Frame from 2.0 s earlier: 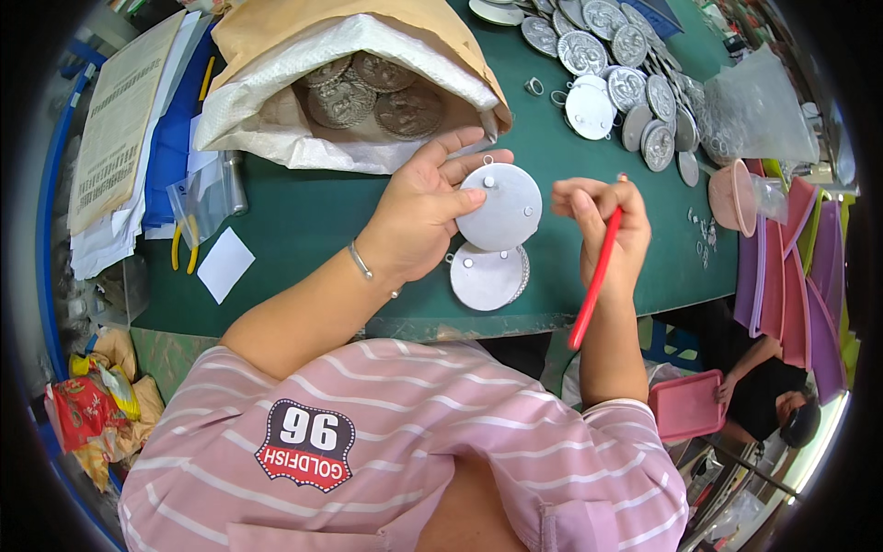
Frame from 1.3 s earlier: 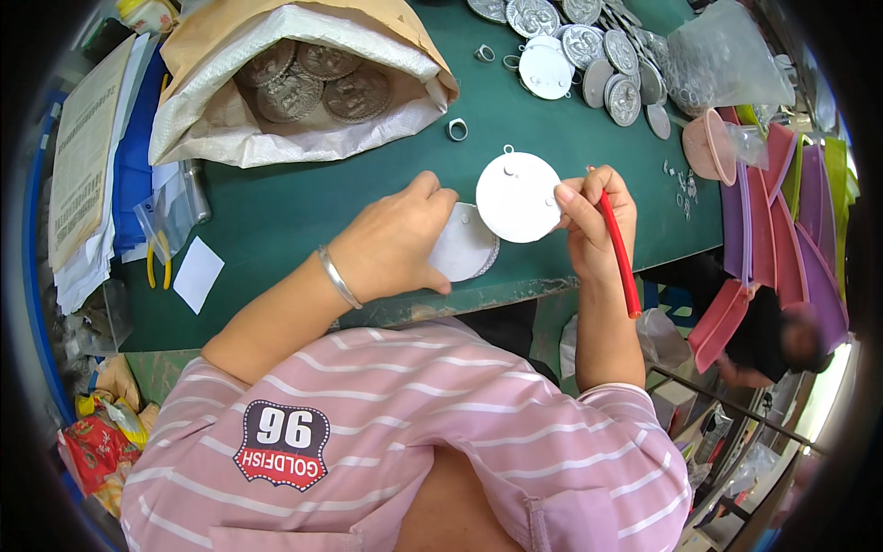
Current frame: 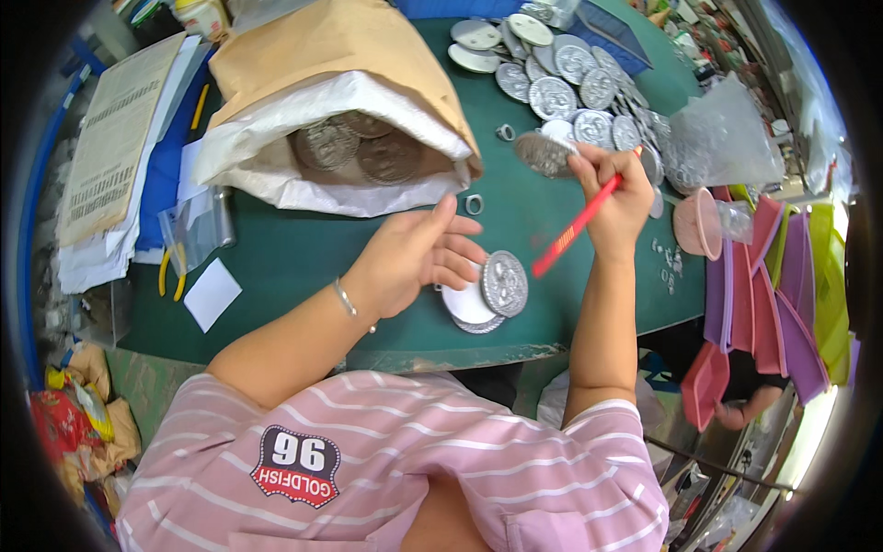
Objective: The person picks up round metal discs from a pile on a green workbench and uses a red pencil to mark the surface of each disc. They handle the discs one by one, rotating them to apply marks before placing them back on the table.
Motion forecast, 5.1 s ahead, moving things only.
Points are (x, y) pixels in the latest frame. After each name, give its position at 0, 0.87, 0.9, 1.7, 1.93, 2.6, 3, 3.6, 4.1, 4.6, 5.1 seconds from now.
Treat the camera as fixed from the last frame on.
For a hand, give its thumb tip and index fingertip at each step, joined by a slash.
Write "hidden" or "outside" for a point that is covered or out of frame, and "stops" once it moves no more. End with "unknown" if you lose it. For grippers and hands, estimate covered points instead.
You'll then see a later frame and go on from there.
red pencil: (577, 225) (566, 277) (565, 276) (561, 276) (535, 257) (538, 267) (553, 255) (533, 262) (569, 240) (564, 278) (575, 273)
round embossed metal disc: (546, 155) (428, 196) (427, 197) (438, 206) (445, 209) (458, 230) (462, 222) (453, 232) (476, 212) (463, 200) (465, 204)
left hand: (454, 203)/(476, 231) (430, 190)/(414, 167) (431, 191)/(415, 168) (441, 206)/(416, 182) (447, 215)/(424, 188) (463, 234)/(459, 214) (447, 227)/(447, 211) (452, 240)/(456, 212) (434, 195)/(468, 201) (433, 198)/(456, 190) (435, 200)/(456, 193)
right hand: (573, 158)/(599, 178) (504, 230)/(515, 240) (504, 229)/(515, 241) (495, 230)/(503, 234) (490, 210)/(512, 203) (470, 242)/(513, 238) (487, 228)/(532, 220) (475, 232)/(509, 230) (509, 214)/(550, 204) (524, 238)/(520, 233) (516, 225)/(516, 231)

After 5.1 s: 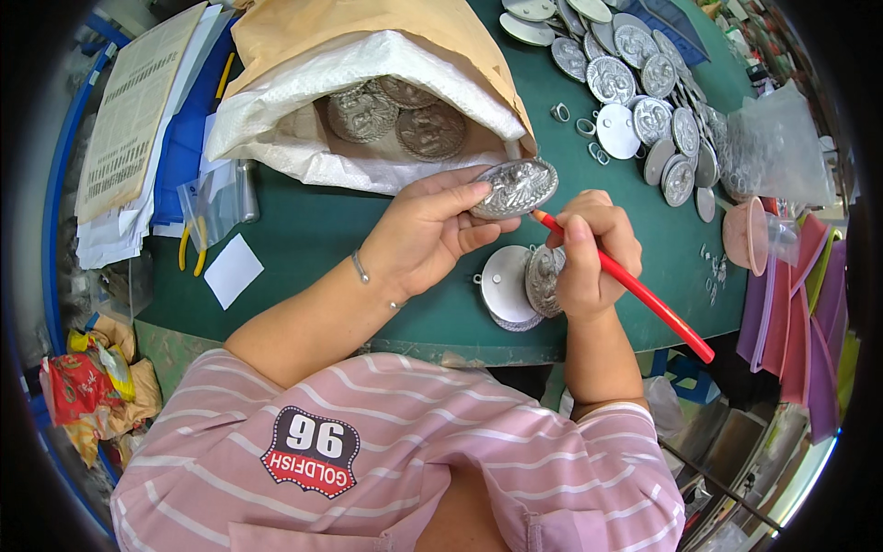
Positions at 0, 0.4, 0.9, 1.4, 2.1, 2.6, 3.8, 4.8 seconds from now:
red pencil: (628, 282) (614, 290) (649, 254) (623, 232) (620, 237) (611, 264) (581, 288) (592, 255)
round embossed metal disc: (512, 189) (502, 191) (509, 187) (531, 197) (534, 204) (539, 206) (486, 221) (515, 204)
left hand: (479, 181)/(502, 174) (482, 186)/(497, 178) (481, 182)/(489, 169) (471, 170)/(502, 152) (496, 191)/(500, 176) (495, 198)/(501, 179) (496, 223)/(494, 212) (505, 227)/(510, 212)
right hand: (569, 219)/(568, 226) (556, 231)/(560, 236) (631, 202)/(606, 194) (568, 173)/(584, 171) (569, 176)/(586, 178) (576, 205)/(606, 214) (513, 219)/(534, 229) (562, 175)/(556, 180)

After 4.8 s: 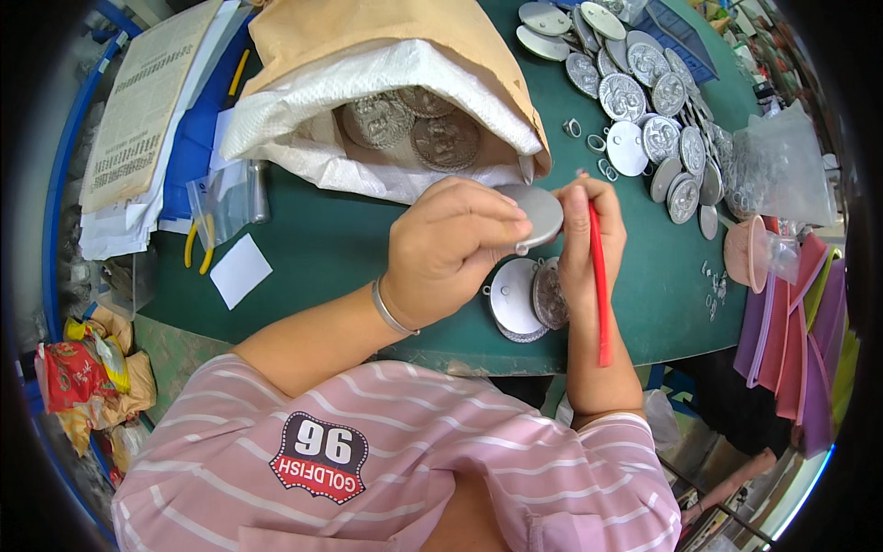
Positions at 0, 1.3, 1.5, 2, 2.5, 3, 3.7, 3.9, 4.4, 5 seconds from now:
red pencil: (599, 269) (636, 235) (597, 186) (655, 168) (611, 273) (563, 276) (579, 273) (573, 277) (577, 278) (590, 280)
round embossed metal disc: (626, 148) (626, 148) (625, 141) (633, 142) (516, 208) (518, 220) (517, 232) (517, 227) (511, 210) (533, 213)
left hand: (516, 239)/(523, 225) (369, 100)/(371, 76) (394, 112)/(387, 83) (501, 198)/(507, 172) (516, 224)/(516, 178) (502, 227)/(515, 205) (517, 240)/(504, 219) (517, 246)/(508, 217) (501, 224)/(503, 205) (499, 224)/(504, 204)
right hand: (574, 189)/(567, 194) (634, 176)/(651, 185) (604, 159)/(635, 148) (658, 141)/(673, 153) (569, 207)/(611, 215) (526, 233)/(578, 237) (546, 216)/(591, 219) (538, 221)/(584, 224) (545, 226)/(594, 229) (557, 225)/(607, 231)

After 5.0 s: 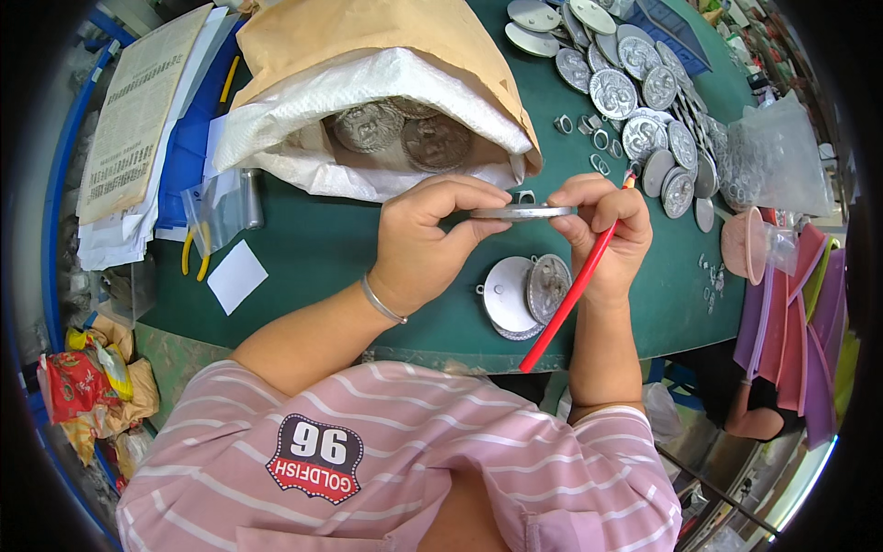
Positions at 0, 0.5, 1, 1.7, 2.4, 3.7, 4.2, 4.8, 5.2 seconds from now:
red pencil: (582, 277) (652, 280) (635, 262) (634, 260) (623, 273) (628, 267) (642, 309) (649, 334) (651, 371)
round embossed metal disc: (523, 213) (503, 213) (498, 219) (496, 223) (490, 229) (516, 191) (536, 246) (560, 253) (554, 276)
left hand: (491, 224)/(495, 204) (484, 225)/(484, 211) (478, 230)/(477, 218) (482, 230)/(481, 219) (487, 234)/(488, 224) (477, 171)/(506, 157) (482, 208)/(523, 192) (499, 234)/(527, 253) (480, 245)/(525, 252)
right hand: (548, 224)/(598, 229) (633, 217)/(619, 183) (563, 206)/(573, 228) (561, 205)/(569, 230) (545, 215)/(558, 234) (573, 212)/(620, 206) (589, 234)/(612, 231) (613, 255)/(641, 256) (610, 300)/(649, 301)

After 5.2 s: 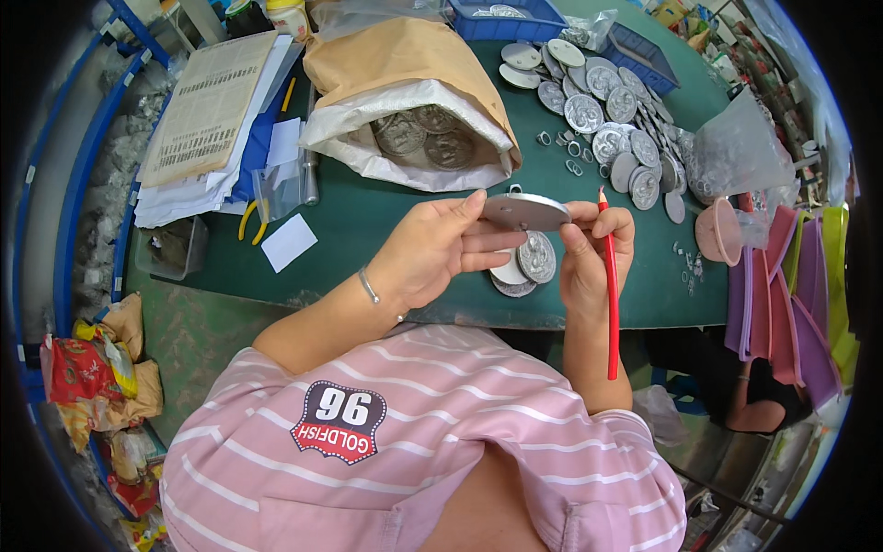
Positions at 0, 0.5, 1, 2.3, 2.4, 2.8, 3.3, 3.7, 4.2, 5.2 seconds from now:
red pencil: (611, 284) (606, 287) (627, 273) (594, 264) (595, 265) (597, 265) (595, 269) (598, 261) (568, 265) (580, 266)
round embossed metal disc: (526, 211) (518, 238) (497, 237) (529, 207) (529, 207) (531, 206) (545, 204) (521, 205) (531, 218) (528, 209)
left hand: (478, 191)/(509, 207) (491, 247)/(497, 213) (481, 241)/(485, 220) (492, 158)/(539, 172) (492, 157)/(540, 171) (516, 178)/(543, 187) (515, 179)/(540, 199) (517, 208)/(517, 190) (519, 217)/(529, 205) (516, 218)/(522, 199)
right hand: (568, 230)/(599, 232) (546, 226)/(570, 225) (593, 221)/(602, 225) (575, 207)/(585, 215) (574, 208)/(584, 215) (562, 213)/(587, 220) (567, 215)/(596, 228) (561, 212)/(586, 212) (540, 223)/(577, 227) (551, 223)/(587, 225)

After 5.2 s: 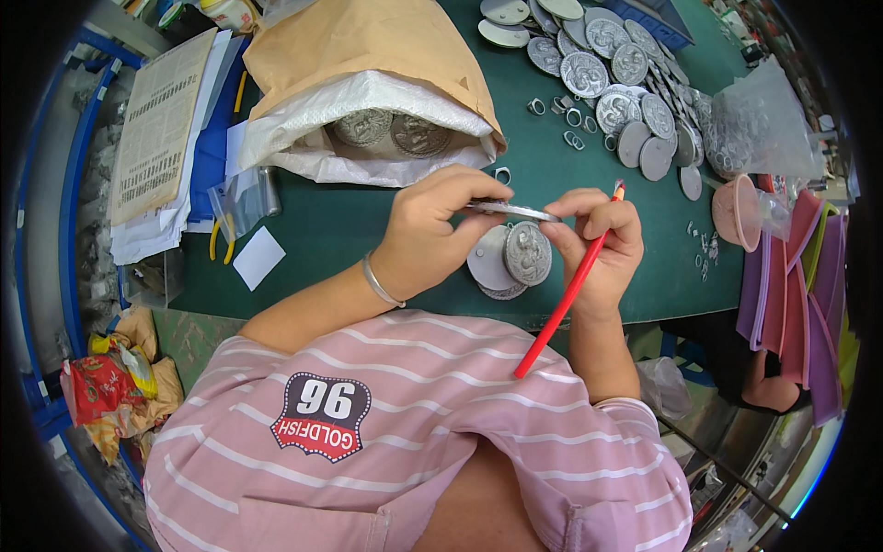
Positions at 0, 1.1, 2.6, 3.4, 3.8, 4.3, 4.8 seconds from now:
red pencil: (575, 284) (616, 294) (613, 287) (553, 279) (616, 265) (611, 237) (598, 268)
round embossed metal disc: (513, 211) (500, 214) (494, 225) (488, 223) (520, 205) (513, 205) (512, 206)
left hand: (499, 220)/(505, 199) (488, 224)/(491, 207) (484, 227)/(503, 209) (498, 228)/(499, 140) (494, 219)/(495, 198) (477, 195)/(490, 176) (473, 175)/(501, 176)
right hand: (541, 230)/(586, 232) (548, 236)/(564, 243) (551, 240)/(562, 249) (503, 230)/(512, 225) (551, 219)/(591, 216) (548, 195)/(556, 190) (545, 220)/(569, 215)

